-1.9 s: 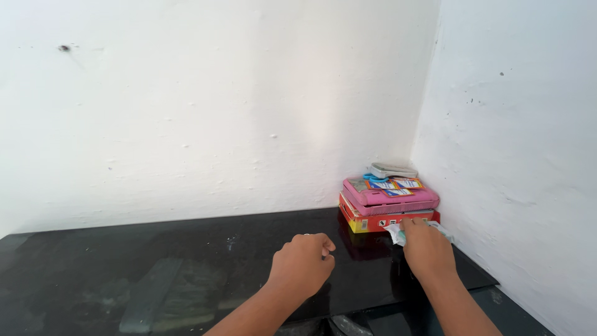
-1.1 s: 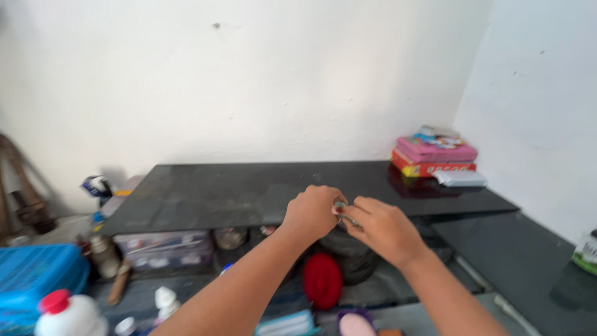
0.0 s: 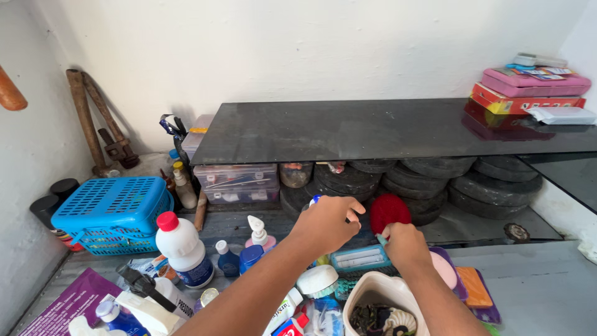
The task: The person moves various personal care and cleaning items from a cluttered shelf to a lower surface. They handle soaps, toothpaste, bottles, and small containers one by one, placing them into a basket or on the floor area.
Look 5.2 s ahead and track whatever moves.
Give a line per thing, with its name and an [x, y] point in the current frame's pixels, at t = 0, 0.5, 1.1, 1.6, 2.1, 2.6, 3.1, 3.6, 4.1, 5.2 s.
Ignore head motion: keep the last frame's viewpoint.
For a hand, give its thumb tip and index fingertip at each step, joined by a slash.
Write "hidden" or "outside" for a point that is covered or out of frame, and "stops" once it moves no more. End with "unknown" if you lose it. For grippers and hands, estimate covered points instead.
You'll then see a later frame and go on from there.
small teal packet: [382, 242] [393, 255] [393, 255] [393, 255] [393, 255] [393, 255] [393, 255] [393, 255] hidden hidden
white and blue packet: [562, 116] [562, 116] [562, 116] [562, 124] [560, 126] [491, 125] [448, 174] [410, 226] [401, 233] [393, 257]
left hand: [355, 226]/[360, 211] [404, 199]/[411, 191] [480, 151]/[484, 144] [480, 134]/[479, 131] [468, 134]/[469, 130] [449, 147]/[453, 135] [414, 183]/[430, 153] [380, 231]/[392, 189] [375, 228]/[381, 198] [386, 213]/[390, 195]
right hand: [390, 245]/[385, 235] [419, 200]/[414, 194] [542, 142]/[553, 130] [526, 139]/[534, 125] [527, 139]/[531, 134] [491, 133]/[501, 131] [463, 138]/[483, 134] [419, 203]/[432, 199] [408, 220]/[418, 219] [407, 227]/[403, 225]

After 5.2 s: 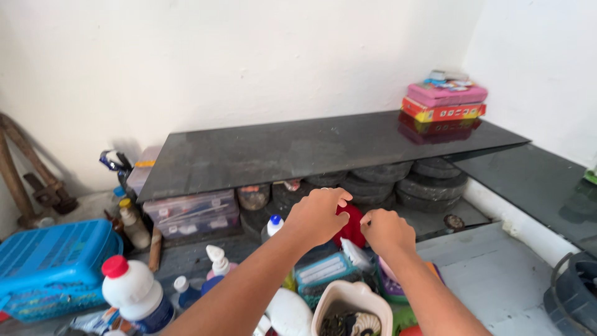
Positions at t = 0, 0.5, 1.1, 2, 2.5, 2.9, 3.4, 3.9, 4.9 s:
strip of orange and blue sachets: [453, 86] [453, 86] [453, 86] [462, 94] [466, 90] [468, 89] [481, 101] [481, 117] [454, 118]
left hand: [344, 216]/[346, 198] [376, 154]/[379, 137] [444, 132]/[445, 121] [429, 103]/[426, 99] [424, 102]/[422, 99] [430, 104]/[427, 100] [436, 105]/[435, 100] [436, 115]/[436, 111] [420, 122]/[421, 116]
right hand: [367, 227]/[364, 225] [443, 164]/[438, 163] [490, 131]/[485, 128] [470, 115]/[458, 96] [466, 111]/[465, 99] [467, 110]/[471, 98] [488, 108]/[484, 102] [502, 113]/[494, 113] [452, 131]/[459, 125]

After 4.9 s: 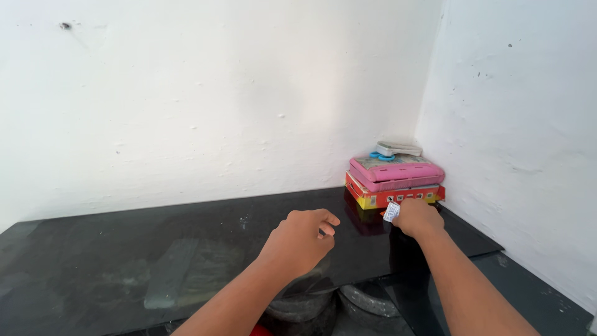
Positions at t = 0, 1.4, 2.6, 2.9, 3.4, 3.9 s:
strip of orange and blue sachets: [392, 212] outside outside hidden hidden hidden
blue-handled scissors: [382, 157] [382, 157] [382, 157] [382, 157] [382, 157] [396, 162]
left hand: [327, 241]/[334, 227] outside outside/[245, 316] [292, 307]/[307, 284] [382, 222]/[369, 192] [387, 190]/[384, 176]
right hand: [394, 223]/[403, 213] outside [259, 331]/[277, 317] [348, 281]/[348, 271] [416, 219]/[412, 211] [397, 175]/[403, 168]

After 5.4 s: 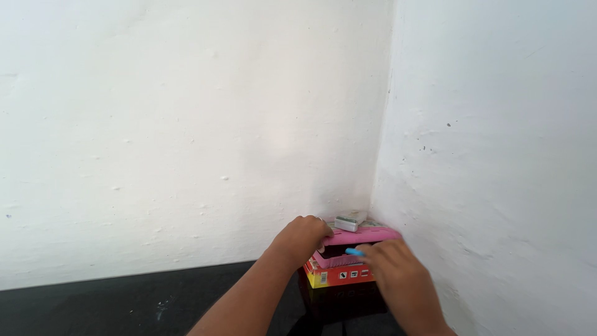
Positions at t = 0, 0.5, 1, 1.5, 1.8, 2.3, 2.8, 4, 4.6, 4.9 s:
blue-handled scissors: [355, 252] [343, 243] hidden hidden hidden hidden hidden hidden hidden hidden
pink plastic case: [356, 242] [362, 237] [354, 241] [350, 242] [350, 241] [347, 238] [347, 235] [321, 255] [308, 259] [308, 259]
small clear card box: [351, 220] [351, 220] [351, 220] [351, 220] [351, 220] [351, 220] [330, 212] [319, 223] stops
left hand: [318, 242]/[330, 238] [319, 240]/[332, 234] [317, 247]/[331, 241] [329, 255]/[329, 253] [325, 252]/[327, 254] [318, 265]/[323, 243] [310, 260]/[325, 246] [254, 293]/[281, 255] outside unknown
right hand: [367, 263]/[364, 248] [354, 255]/[353, 239] [380, 252]/[380, 242] [365, 258]/[362, 237] [370, 252]/[366, 241] [366, 248]/[372, 224] [336, 211]/[341, 204] [325, 282]/[336, 248] outside unknown

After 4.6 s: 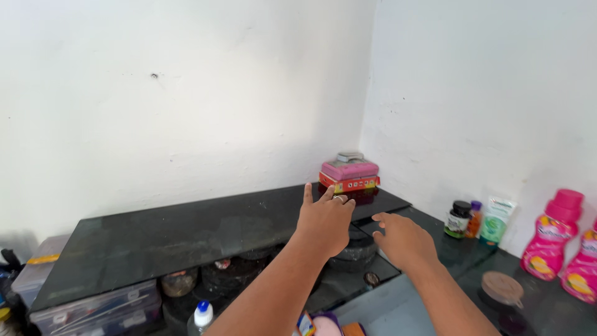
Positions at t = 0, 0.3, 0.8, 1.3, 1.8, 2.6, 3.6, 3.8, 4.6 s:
black jar with white and green label: [457, 219] [457, 219] [457, 219] [451, 209] [441, 208] [336, 255] [266, 284] [261, 282] hidden
left hand: [336, 224]/[350, 200] [373, 257]/[391, 231] [431, 232]/[426, 222] [447, 220]/[428, 211] [416, 221]/[412, 208] [339, 271]/[327, 242] [231, 297]/[213, 282] [230, 317]/[197, 299] [227, 306]/[199, 303]
right hand: [378, 237]/[377, 219] [398, 263]/[396, 244] [452, 240]/[448, 224] [458, 210]/[454, 189] [442, 213]/[442, 197] [333, 242]/[343, 232] [257, 269]/[278, 255] [256, 269]/[277, 259] [236, 313]/[238, 299]

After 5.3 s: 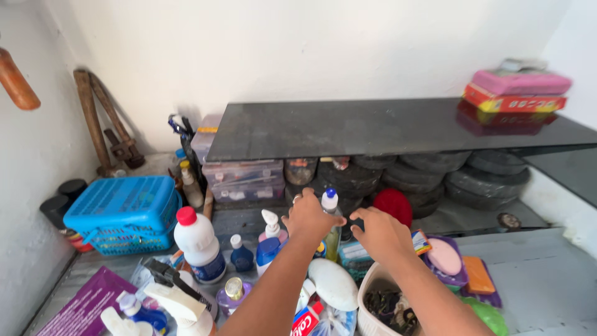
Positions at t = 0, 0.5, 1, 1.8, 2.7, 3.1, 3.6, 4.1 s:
orange bottle with purple cap: outside outside outside outside [539, 155] [407, 186] [301, 235] [213, 254]
left hand: [344, 224]/[311, 195] [388, 211]/[382, 194] [527, 208]/[524, 195] outside [530, 181]/[518, 156] [411, 195]/[394, 181] [306, 241]/[295, 219] [214, 245]/[213, 229]
right hand: [355, 230]/[355, 217] [408, 213]/[404, 196] [574, 211]/[566, 203] outside [543, 142]/[543, 128] [402, 175]/[400, 154] [294, 215]/[297, 192] [218, 245]/[222, 226]

